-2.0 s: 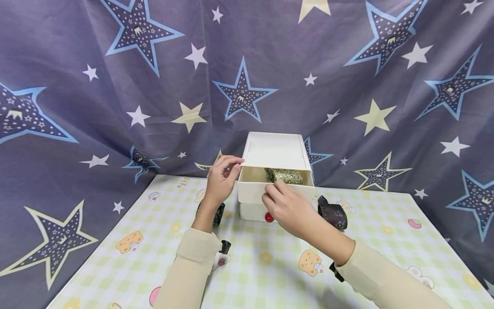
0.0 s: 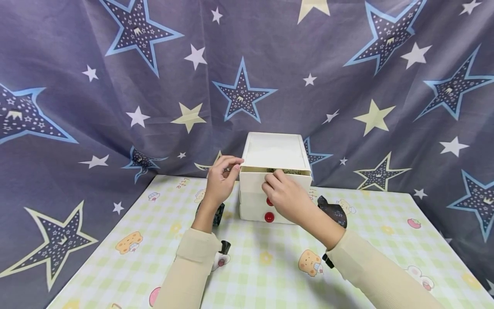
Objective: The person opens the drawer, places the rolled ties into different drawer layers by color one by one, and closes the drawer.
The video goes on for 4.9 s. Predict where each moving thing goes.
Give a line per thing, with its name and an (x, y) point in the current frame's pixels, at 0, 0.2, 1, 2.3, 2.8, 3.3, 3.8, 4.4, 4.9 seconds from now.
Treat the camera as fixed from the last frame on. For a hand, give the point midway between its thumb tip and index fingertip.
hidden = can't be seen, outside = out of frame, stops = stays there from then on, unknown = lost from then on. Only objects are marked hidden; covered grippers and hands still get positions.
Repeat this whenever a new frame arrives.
right hand: (262, 187) (262, 186) (263, 184) (262, 182) (263, 182) (259, 187) (258, 200) (256, 207) (258, 206)

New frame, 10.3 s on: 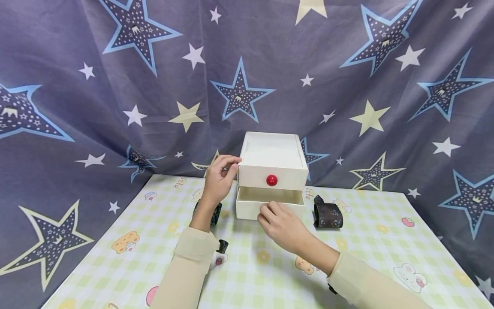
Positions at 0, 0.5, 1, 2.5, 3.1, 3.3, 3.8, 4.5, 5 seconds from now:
white drawer with red knob: (270, 205) (271, 207) (271, 208) (271, 213) (271, 215) (271, 216) (271, 218) stops
right hand: (258, 215) (258, 218) (257, 222) (258, 231) (257, 235) (257, 236) (258, 241) (258, 245) (258, 247)

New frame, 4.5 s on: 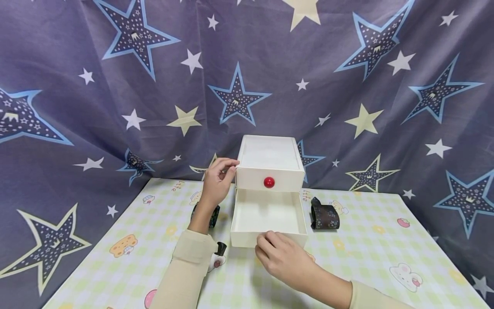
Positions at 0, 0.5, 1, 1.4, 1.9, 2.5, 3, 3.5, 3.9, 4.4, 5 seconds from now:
right hand: (255, 246) (255, 248) (255, 249) (255, 251) (256, 248) (263, 236) (285, 214) (307, 202) (310, 203) (308, 211) (310, 215)

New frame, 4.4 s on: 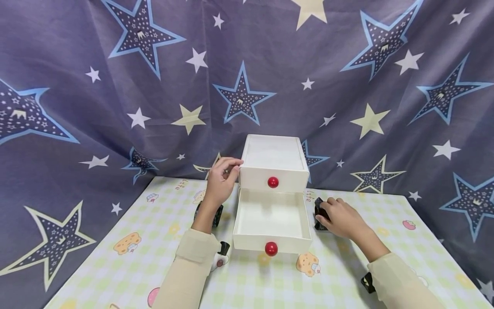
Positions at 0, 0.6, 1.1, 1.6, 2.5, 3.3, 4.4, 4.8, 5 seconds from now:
rolled dark brown floral tie: (329, 217) (329, 216) (328, 215) (328, 214) (330, 206) (336, 198) (328, 194) (321, 194) (319, 194)
right hand: (312, 211) (314, 216) (311, 213) (311, 213) (313, 208) (321, 199) (314, 193) (307, 194) (304, 193)

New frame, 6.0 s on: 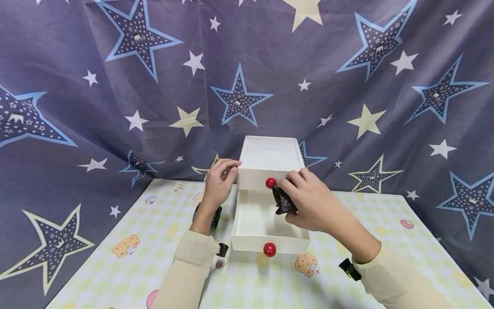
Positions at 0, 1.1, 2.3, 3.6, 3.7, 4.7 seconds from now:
rolled dark brown floral tie: (289, 200) (276, 214) stops
right hand: (277, 200) (263, 216) (259, 219) (255, 227) (254, 229) (252, 252)

